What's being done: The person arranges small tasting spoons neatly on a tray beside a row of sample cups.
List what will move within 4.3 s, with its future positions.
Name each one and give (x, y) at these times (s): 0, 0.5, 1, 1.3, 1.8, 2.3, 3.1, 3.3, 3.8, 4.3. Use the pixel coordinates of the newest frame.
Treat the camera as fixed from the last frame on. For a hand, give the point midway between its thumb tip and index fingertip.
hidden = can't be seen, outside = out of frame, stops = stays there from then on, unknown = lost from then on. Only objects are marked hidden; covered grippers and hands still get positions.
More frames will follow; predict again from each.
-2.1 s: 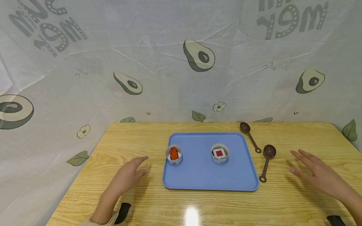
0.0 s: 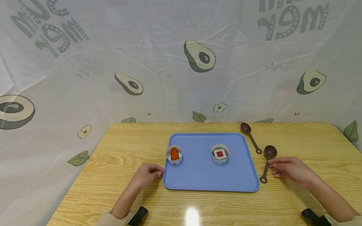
brown plastic spoon: (268, 163) (266, 162) (268, 160) (268, 157) (259, 150) (244, 146) (223, 147) (220, 149) (208, 153) (199, 159)
right hand: (264, 164) (262, 163) (264, 162) (265, 157) (256, 151) (243, 147) (222, 147) (219, 148) (206, 152) (197, 158)

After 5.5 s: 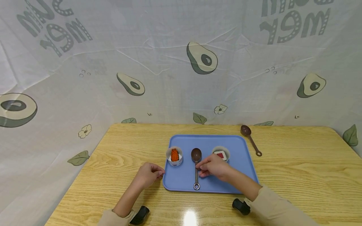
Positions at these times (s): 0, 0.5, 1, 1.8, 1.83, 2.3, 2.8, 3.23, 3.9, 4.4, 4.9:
right hand: (194, 166) (198, 163) (211, 151) (241, 136) (242, 135) (247, 135) (251, 134) (251, 138) (249, 141) (249, 142) (253, 144)

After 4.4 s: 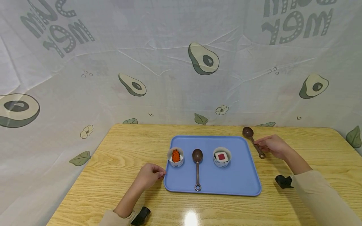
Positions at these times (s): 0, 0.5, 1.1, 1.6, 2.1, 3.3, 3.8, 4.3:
brown plastic spoon: (253, 141) (257, 144) (261, 144) (262, 143) (259, 146) (245, 161) (245, 167) (244, 168)
right hand: (251, 143) (255, 145) (259, 146) (259, 146) (256, 147) (243, 163) (243, 169) (242, 171)

